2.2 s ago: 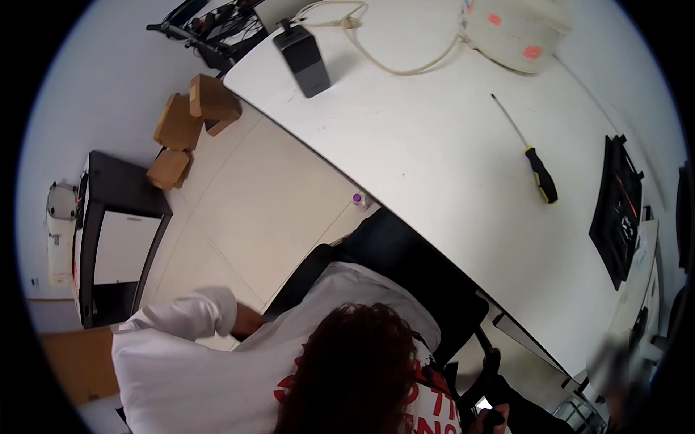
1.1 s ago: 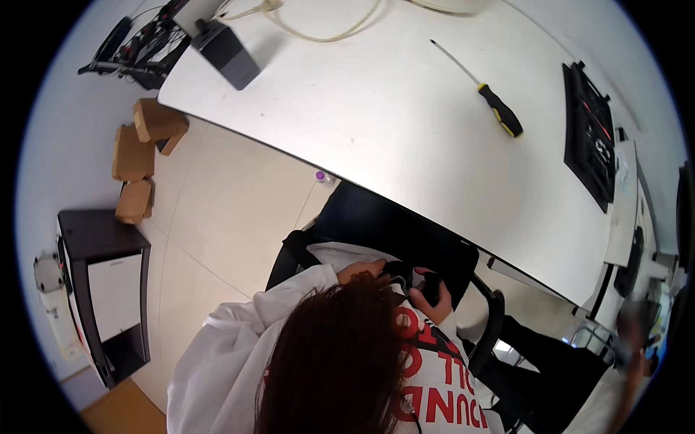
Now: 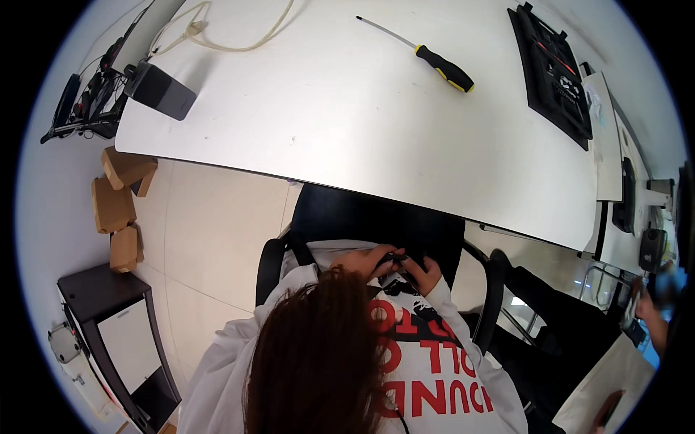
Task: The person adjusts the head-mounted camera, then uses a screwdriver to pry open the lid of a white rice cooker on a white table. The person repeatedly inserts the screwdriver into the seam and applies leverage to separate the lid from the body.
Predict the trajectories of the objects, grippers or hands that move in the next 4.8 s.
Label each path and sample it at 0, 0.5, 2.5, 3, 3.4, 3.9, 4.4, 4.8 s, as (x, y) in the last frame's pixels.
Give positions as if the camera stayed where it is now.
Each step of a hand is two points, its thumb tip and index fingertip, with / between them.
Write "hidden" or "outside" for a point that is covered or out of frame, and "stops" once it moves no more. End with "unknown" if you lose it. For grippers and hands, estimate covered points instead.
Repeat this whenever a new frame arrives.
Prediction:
left hand: (388, 264)/(393, 247) (373, 258)/(370, 249) (318, 233)/(314, 240) (304, 226)/(310, 243) (307, 218)/(314, 234) (295, 213)/(302, 224) (310, 213)/(309, 231) (304, 204)/(307, 223)
right hand: (403, 259)/(400, 256) (387, 275)/(382, 268) (326, 247)/(323, 246) (320, 255)/(317, 252) (321, 244)/(317, 248) (330, 252)/(331, 256) (359, 260)/(356, 262) (351, 261)/(353, 263)

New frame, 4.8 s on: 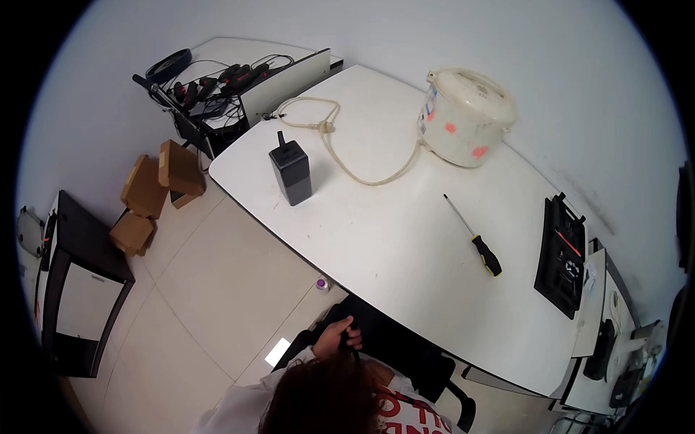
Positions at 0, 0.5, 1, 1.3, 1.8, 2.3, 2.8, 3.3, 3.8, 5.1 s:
black and yellow screwdriver: (478, 242) (478, 242) (478, 242) (478, 242) (478, 242) (478, 242) (478, 242) (478, 242) (479, 253) (548, 202)
white rice cooker with power cord: (466, 118) (466, 118) (466, 118) (466, 118) (466, 118) (466, 118) (466, 118) (466, 118) (466, 118) (498, 166)
left hand: (351, 315)/(347, 329) (337, 312)/(334, 335) (324, 328)/(320, 330) (381, 363)/(380, 359) (394, 419)/(387, 406) (396, 414)/(389, 408) (395, 414)/(387, 410) (389, 351)/(396, 346) (403, 181)/(393, 140) (465, 125)/(456, 111)
right hand: (358, 369)/(355, 371) (356, 380)/(354, 383) (408, 432)/(405, 427) (402, 411)/(397, 412) (411, 409)/(404, 416) (470, 406)/(463, 407) (463, 425)/(457, 426) (476, 379)/(483, 365) (484, 269)/(492, 257) (529, 213)/(542, 189)

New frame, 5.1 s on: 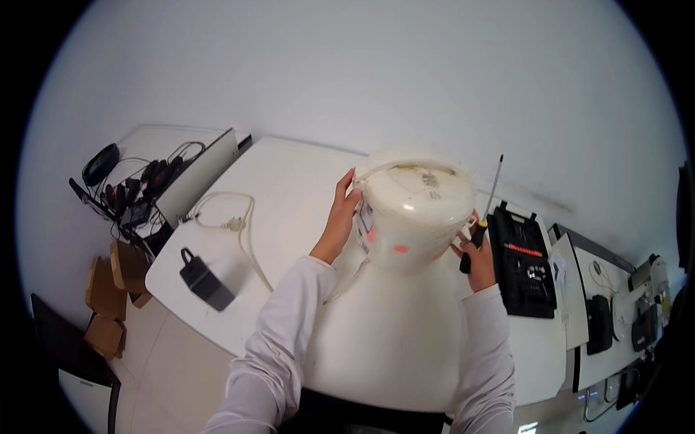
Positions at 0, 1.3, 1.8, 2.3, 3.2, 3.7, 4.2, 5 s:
black and yellow screwdriver: (481, 228) (526, 346) outside outside hidden hidden hidden hidden
white rice cooker with power cord: (414, 210) (440, 265) stops
left hand: (360, 184)/(353, 168) (366, 332)/(355, 301) outside outside (356, 376)/(358, 386) (359, 371)/(362, 381) (349, 372)/(354, 383) (310, 385)/(314, 398)
right hand: (464, 245)/(473, 213) (509, 355)/(511, 337) outside outside unknown

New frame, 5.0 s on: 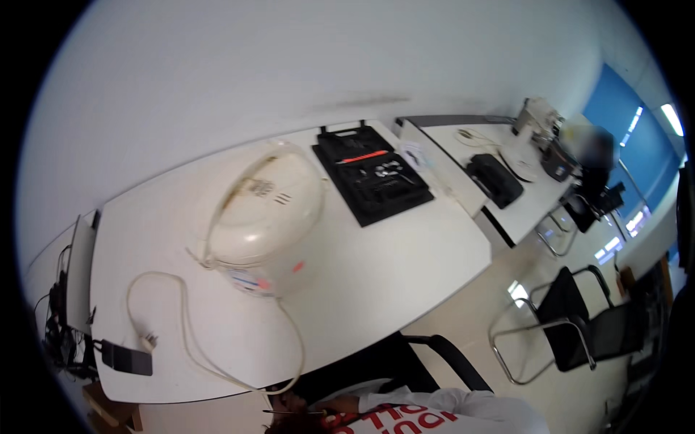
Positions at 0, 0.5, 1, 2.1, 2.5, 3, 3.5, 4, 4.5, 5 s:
black and yellow screwdriver: hidden hidden hidden (316, 411) (318, 414) (333, 405) (327, 402) (325, 398) (336, 413) (340, 418)
left hand: (270, 389)/(281, 397) (238, 404)/(256, 404) (248, 405)/(263, 420) outside outside outside outside/(331, 430) (318, 411)/(325, 426) (305, 409)/(316, 422) (304, 411)/(319, 420)

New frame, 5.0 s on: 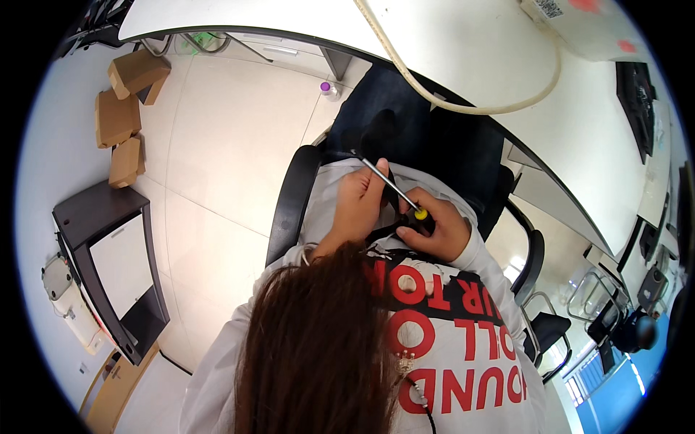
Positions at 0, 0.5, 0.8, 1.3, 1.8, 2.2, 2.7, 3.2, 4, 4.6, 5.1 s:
black and yellow screwdriver: (419, 214) (407, 213) (414, 222) (411, 203) (610, 199) (636, 171) (655, 136) (664, 135) (661, 128) stops
left hand: (387, 165)/(387, 191) (372, 147)/(381, 177) (380, 153)/(387, 180) (351, 212)/(357, 208) unknown
right hand: (402, 234)/(407, 211) (394, 229)/(393, 203) (402, 239)/(402, 212) (407, 221)/(406, 198) (603, 232)/(624, 166) (627, 211)/(654, 167) (648, 179)/(672, 158) unknown

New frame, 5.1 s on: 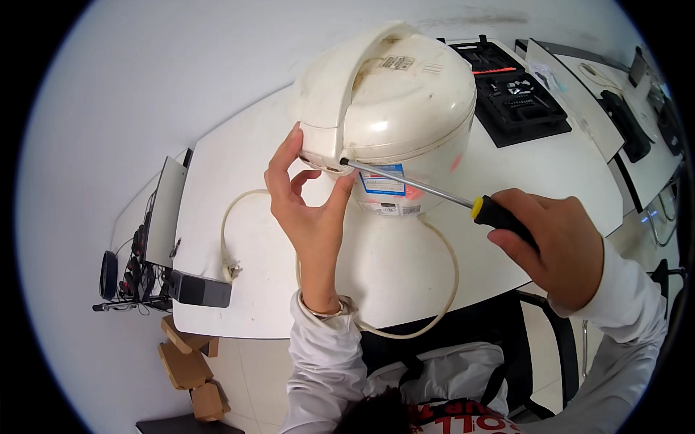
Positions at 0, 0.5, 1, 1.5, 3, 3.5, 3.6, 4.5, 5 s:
black and yellow screwdriver: (481, 209) (477, 220) (476, 215) (476, 220) (469, 234) (468, 231) (471, 229) stops
left hand: (353, 174)/(301, 134) (350, 178)/(296, 137) (471, 226)/(478, 203) (474, 231)/(472, 201) (469, 258)/(467, 209) (489, 256)/(478, 213) (489, 256)/(481, 212) (497, 252)/(495, 213) (492, 259)/(489, 213)
right hand: (494, 239)/(502, 211) (524, 255)/(496, 201) (518, 255)/(489, 216) (520, 288)/(550, 227) (519, 308)/(538, 269) (528, 306)/(536, 237) (529, 295)/(542, 238) (526, 278)/(524, 281) (516, 293)/(531, 277)

